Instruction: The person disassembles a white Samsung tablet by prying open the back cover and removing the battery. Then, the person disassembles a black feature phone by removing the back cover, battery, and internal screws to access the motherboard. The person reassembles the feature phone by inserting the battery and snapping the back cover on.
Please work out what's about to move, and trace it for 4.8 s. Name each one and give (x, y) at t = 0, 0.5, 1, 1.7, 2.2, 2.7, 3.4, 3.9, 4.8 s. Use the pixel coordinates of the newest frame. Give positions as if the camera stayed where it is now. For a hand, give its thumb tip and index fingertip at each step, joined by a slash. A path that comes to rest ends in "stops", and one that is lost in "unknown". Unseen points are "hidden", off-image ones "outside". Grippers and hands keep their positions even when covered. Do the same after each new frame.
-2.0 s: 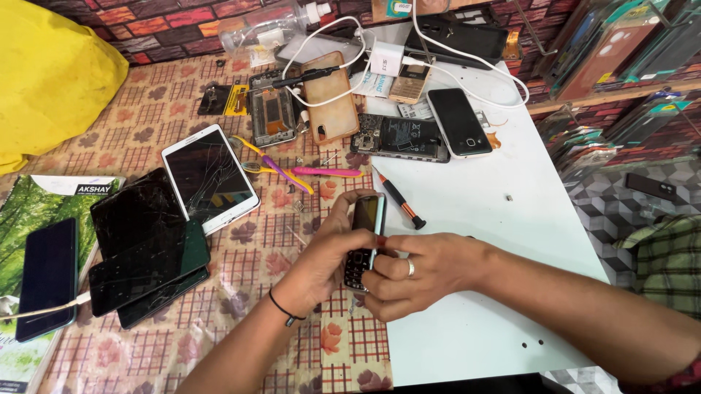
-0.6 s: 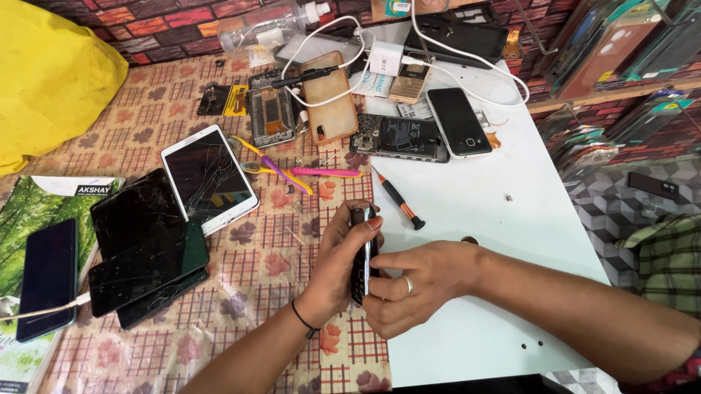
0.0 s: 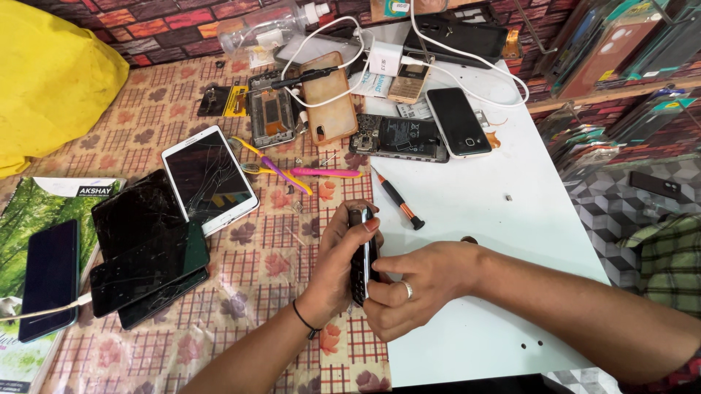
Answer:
black feature phone: (361, 256) (362, 254) (362, 252) (361, 249) (363, 250) (376, 265) (377, 268) (370, 257) (354, 214)
left hand: (373, 221)/(371, 216) (370, 222)/(366, 218) (375, 244)/(364, 208) (368, 236)/(358, 198) (368, 235)/(373, 204) (386, 248)/(395, 216) (385, 252)/(394, 221) (373, 236)/(387, 212) (341, 199)/(353, 180)
right hand: (376, 302)/(376, 303) (376, 303)/(377, 303) (379, 297)/(378, 307) (382, 297)/(379, 301) (402, 227)/(394, 200) (399, 237)/(391, 215) (403, 231)/(394, 216) (393, 229)/(389, 208) (362, 239)/(358, 211)

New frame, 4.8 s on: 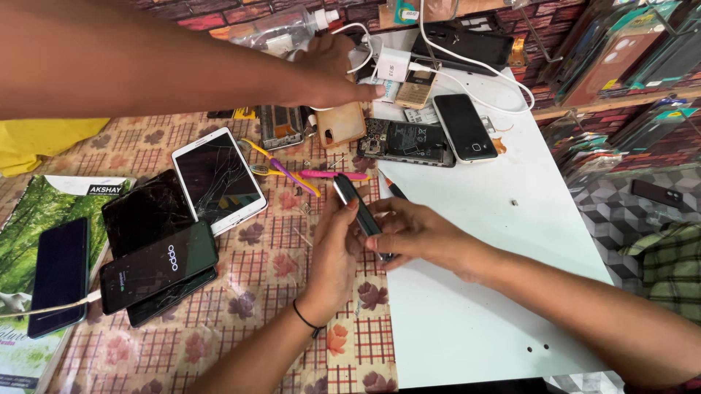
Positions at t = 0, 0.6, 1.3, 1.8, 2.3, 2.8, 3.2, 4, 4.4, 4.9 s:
black feature phone: (363, 217) (359, 219) (308, 199) (322, 204) (337, 208) (357, 214) (366, 217) stops
black phone back cover: hidden (390, 202) (389, 206) (394, 236) stops
red phone battery: hidden (362, 223) (313, 208) (324, 213) (337, 218) (353, 225) (366, 228) (360, 227) (361, 228) (366, 220)
black and orange screwdriver: (394, 189) hidden hidden (396, 179) (408, 162) (407, 168) hidden hidden (400, 194) (400, 194)
left hand: (350, 202)/(362, 183) (337, 208)/(354, 202) (278, 194)/(292, 175) (297, 194)/(322, 180) (311, 193)/(335, 180) (326, 192)/(362, 180) (338, 196)/(369, 191) (336, 197)/(359, 189) (333, 200)/(359, 192) (336, 200)/(368, 194)
right hand: (371, 242)/(366, 214) (399, 211)/(387, 221) (407, 213)/(393, 183) (401, 208)/(405, 190) (439, 180)/(423, 162) (420, 177)/(419, 169) (392, 209)/(387, 188) (373, 260)/(369, 203) (373, 257)/(370, 215) (383, 245)/(374, 246)

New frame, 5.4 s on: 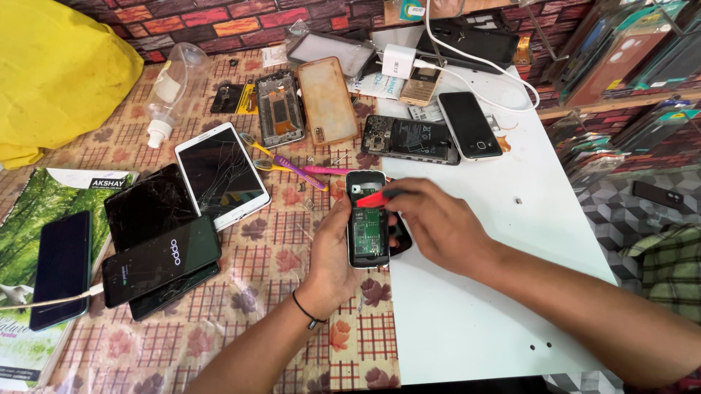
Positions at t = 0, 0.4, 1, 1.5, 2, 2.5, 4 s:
black feature phone: (368, 219) (363, 215) (365, 216) (369, 218) (362, 213) (356, 207) (378, 186)
red phone battery: (373, 199) (427, 188) (428, 202) (425, 209) stops
black and orange screwdriver: (408, 190) (408, 190) (410, 177) (411, 170) (412, 177) (420, 180) (420, 180)
left hand: (342, 196)/(376, 196) (336, 191)/(373, 186) (336, 191)/(376, 184) (340, 193)/(380, 190) (331, 189)/(375, 182) (327, 192)/(364, 184) (362, 206)/(381, 182)
right hand: (409, 214)/(395, 203) (445, 171)/(449, 143) (430, 181)/(419, 174) (423, 198)/(411, 185) (412, 188)/(407, 172) (380, 261)/(378, 240) (386, 240)/(387, 226)

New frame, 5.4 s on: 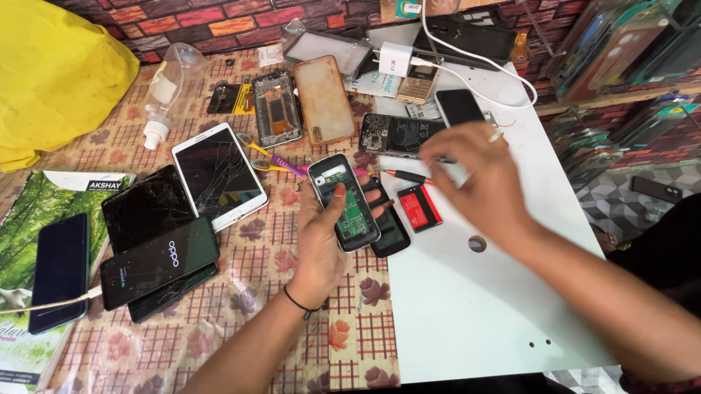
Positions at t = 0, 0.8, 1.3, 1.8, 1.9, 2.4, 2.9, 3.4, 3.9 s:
black feature phone: (344, 202) (380, 242) (386, 246) (394, 241) (395, 239) (394, 242) (394, 245) stops
black and orange screwdriver: (414, 177) (428, 119) (456, 152) (415, 117) (404, 128) (415, 157) (415, 159) (423, 152) (434, 161)
left hand: (340, 185)/(337, 170) (395, 218)/(386, 195) (401, 222)/(393, 197) (409, 216)/(399, 193) (410, 214)/(400, 195) (410, 216)/(402, 197) (408, 222)/(400, 200) (410, 227)/(398, 203) (414, 234)/(394, 197)
right hand: (428, 166)/(425, 158) (458, 120)/(466, 107) (460, 132)/(463, 120) (415, 107)/(444, 68) (399, 128)/(424, 88) (409, 152)/(439, 123) (407, 155)/(446, 117) (414, 151)/(465, 103) (424, 165)/(479, 121)

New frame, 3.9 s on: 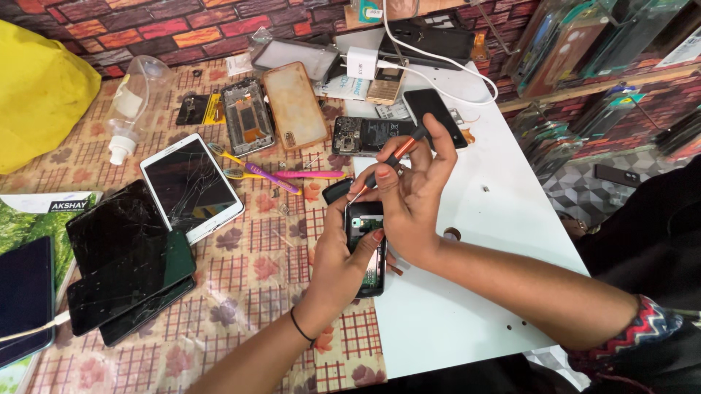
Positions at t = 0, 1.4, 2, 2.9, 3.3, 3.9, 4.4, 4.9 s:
black feature phone: (365, 248) (363, 255) (360, 253) (360, 258) (359, 267) stops
black and orange screwdriver: (389, 162) (348, 178) (337, 187) (342, 189) (349, 195) (344, 197) (339, 201) (346, 193)
left hand: (380, 233)/(359, 199) (369, 229)/(361, 217) (365, 226)/(360, 218) (374, 231)/(362, 216) (382, 238)/(377, 225) (378, 241)/(364, 223) stops
right hand: (380, 166)/(427, 122) (337, 195)/(348, 149) (332, 201)/(329, 159) (347, 200)/(343, 155) (339, 219)/(350, 167) (342, 215)/(351, 167) (341, 221)/(339, 171) (338, 218)/(351, 163)

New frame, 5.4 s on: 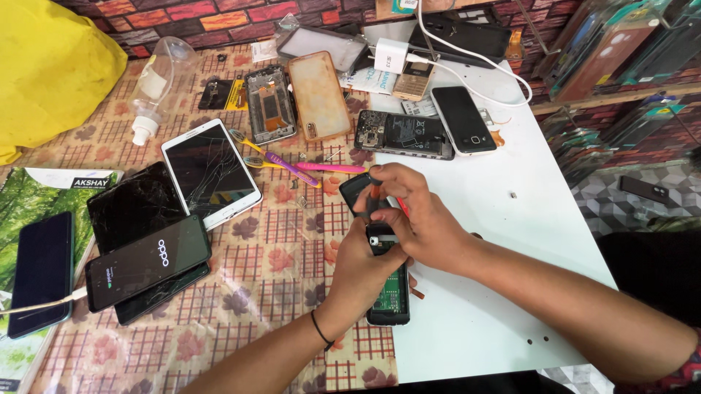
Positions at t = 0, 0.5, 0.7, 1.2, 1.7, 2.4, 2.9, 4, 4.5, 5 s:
black feature phone: (387, 274) (386, 274) (386, 274) (387, 273) (388, 273) (378, 252) (355, 229) (331, 228) (337, 228) (349, 249)
black and orange screwdriver: (373, 199) (374, 191) (370, 200) (377, 195) (381, 195) (404, 180) (413, 175) (373, 216) (378, 218) (397, 224)
left hand: (407, 246)/(390, 233) (406, 246)/(391, 228) (407, 243)/(390, 229) (408, 244)/(392, 224) (409, 244)/(392, 227) (404, 230)/(391, 212) (378, 208)/(379, 183) (310, 173)/(368, 194) (318, 174)/(371, 194) (334, 187)/(369, 213)
right hand: (378, 215)/(377, 171) (372, 213)/(381, 162) (379, 214)/(371, 172) (381, 215)/(383, 165) (378, 216)/(391, 165) (406, 197)/(441, 142) (424, 172)/(444, 151) (384, 223)/(362, 207) (387, 226)/(364, 211) (407, 225)/(387, 224)

